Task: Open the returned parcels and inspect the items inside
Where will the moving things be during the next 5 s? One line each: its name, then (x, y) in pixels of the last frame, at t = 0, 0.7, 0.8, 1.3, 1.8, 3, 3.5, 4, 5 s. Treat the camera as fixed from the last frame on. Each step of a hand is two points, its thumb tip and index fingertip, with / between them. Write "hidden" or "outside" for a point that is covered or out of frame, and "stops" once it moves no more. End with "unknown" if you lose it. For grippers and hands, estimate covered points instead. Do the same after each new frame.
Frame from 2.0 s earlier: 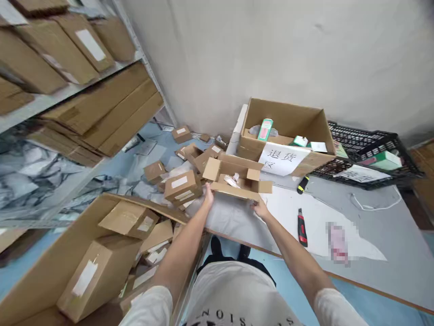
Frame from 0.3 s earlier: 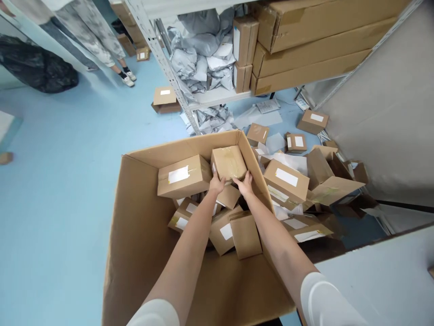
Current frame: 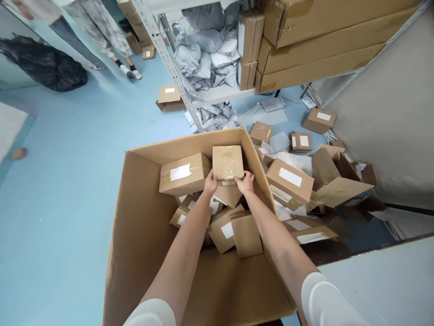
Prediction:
taped cardboard parcel with white labels: (228, 164) (227, 177) (226, 181) outside hidden hidden hidden hidden hidden
right hand: (236, 177)/(243, 171) (238, 186)/(242, 177) (237, 194)/(243, 180) (304, 261)/(282, 235) unknown

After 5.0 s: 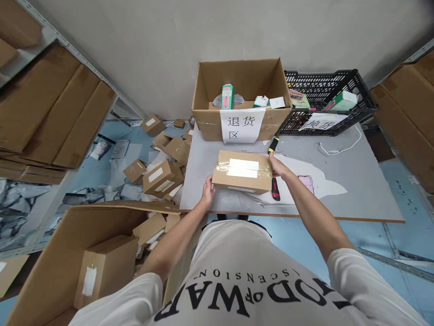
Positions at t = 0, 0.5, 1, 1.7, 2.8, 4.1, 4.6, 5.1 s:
left hand: (207, 178)/(215, 176) (213, 181)/(215, 181) (222, 191)/(220, 183) (218, 177)/(221, 179) (218, 198)/(216, 187) (220, 172)/(219, 172) (216, 173)/(217, 171) (220, 189)/(220, 180)
right hand: (270, 153)/(265, 161) (274, 163)/(264, 166) unknown

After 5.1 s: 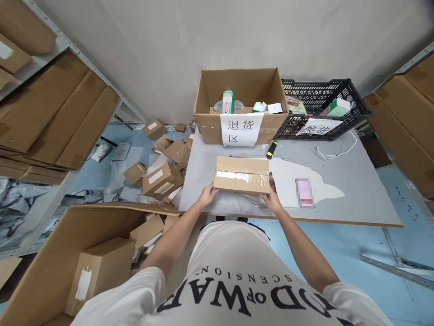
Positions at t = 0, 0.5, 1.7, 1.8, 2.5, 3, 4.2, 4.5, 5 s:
red and black utility knife: (273, 184) (273, 184) (273, 184) (273, 184) (273, 184) (273, 184) (266, 158) (221, 165) (215, 165)
left hand: (219, 191)/(220, 182) (218, 178)/(219, 175) (217, 196)/(216, 185) (220, 201)/(221, 192) (220, 177)/(220, 180) (222, 168)/(220, 174) (234, 192)/(233, 179) stops
right hand: (259, 195)/(263, 182) (269, 182)/(267, 183) unknown

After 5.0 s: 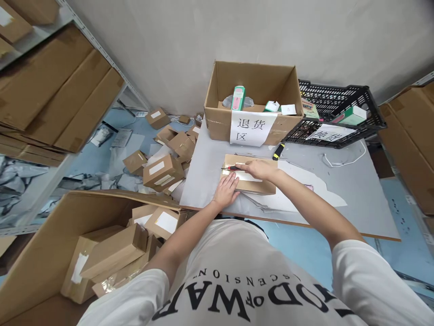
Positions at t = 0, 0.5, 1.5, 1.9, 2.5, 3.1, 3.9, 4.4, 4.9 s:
red and black utility knife: (235, 168) (242, 167) (283, 172) (320, 184) (302, 187) (295, 189) (293, 202) (294, 209) (289, 194)
right hand: (247, 171)/(235, 165) (252, 169)/(238, 165) (289, 176)/(274, 172) (331, 190)/(313, 182) (298, 194)/(296, 184) (292, 194)/(289, 184) (294, 206)/(288, 195) (297, 215)/(290, 203) (288, 202)/(290, 194)

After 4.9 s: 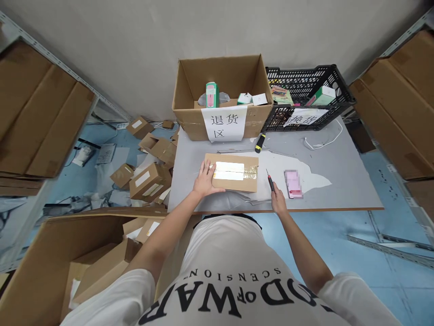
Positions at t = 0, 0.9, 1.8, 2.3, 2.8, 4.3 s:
taped cardboard parcel with white labels: (231, 172) (231, 174) (229, 169) (228, 172) (229, 172) (220, 173)
red and black utility knife: (271, 184) (264, 187) (260, 188) stops
left hand: (225, 191)/(215, 165) (184, 164)/(201, 166) (183, 183)/(208, 176) (198, 197)/(222, 191) (190, 168)/(205, 171) (206, 190)/(220, 183)
right hand: (272, 192)/(274, 183) (265, 176)/(261, 173) (243, 138)/(239, 151) (219, 138)/(223, 145) (254, 155)/(249, 154) (215, 148)/(215, 154)

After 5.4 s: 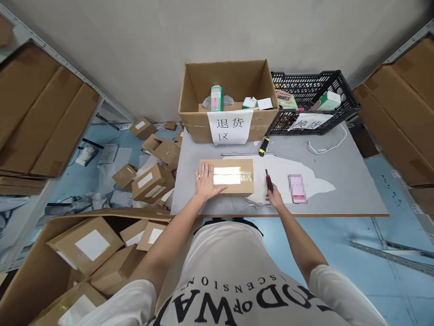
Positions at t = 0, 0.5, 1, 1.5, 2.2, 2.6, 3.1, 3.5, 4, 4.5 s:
red and black utility knife: (269, 183) (265, 189) (267, 191) (268, 201) (274, 196) (266, 185) (248, 185) (248, 185) (248, 185) hidden
left hand: (228, 184)/(214, 165) (229, 196)/(216, 167) (228, 195)/(215, 168) (228, 195)/(214, 168) (225, 197)/(214, 171) (219, 202)/(218, 185) (220, 206)/(218, 187) (220, 210)/(219, 187) stops
right hand: (267, 190)/(270, 183) (268, 193)/(267, 182) (272, 196)/(269, 184) (275, 207)/(270, 195) (285, 198)/(282, 193) (267, 192)/(272, 184) (258, 173)/(265, 160) (232, 179)/(229, 166) (235, 169)/(230, 166) (236, 156)/(237, 147)

